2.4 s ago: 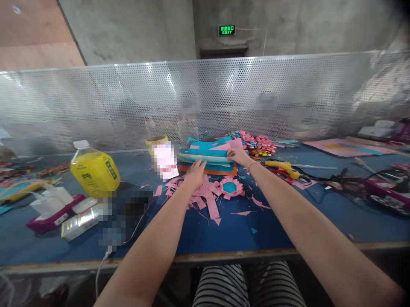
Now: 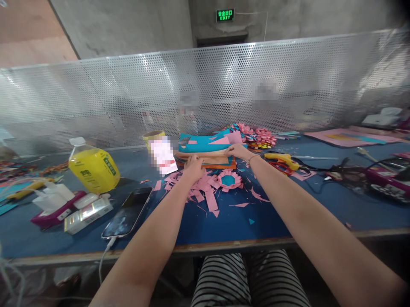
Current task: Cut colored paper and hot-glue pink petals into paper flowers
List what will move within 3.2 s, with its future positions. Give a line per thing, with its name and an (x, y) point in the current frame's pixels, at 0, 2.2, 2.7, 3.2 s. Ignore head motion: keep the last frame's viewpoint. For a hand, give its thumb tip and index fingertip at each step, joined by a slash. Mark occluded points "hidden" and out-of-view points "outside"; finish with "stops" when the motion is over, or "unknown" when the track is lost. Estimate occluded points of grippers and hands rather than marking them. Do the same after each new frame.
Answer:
beige paper sheet: (209, 159) (252, 122) (238, 120) (224, 144)
stack of blue and pink paper sheets: (208, 143) (208, 147) (198, 144) hidden
left hand: (203, 168)/(204, 162) (208, 160)/(208, 163) (214, 149)/(222, 145) (192, 141)/(202, 144)
right hand: (224, 154)/(225, 155) (287, 92)/(280, 90) (261, 102)/(257, 87) (274, 132)/(266, 120)

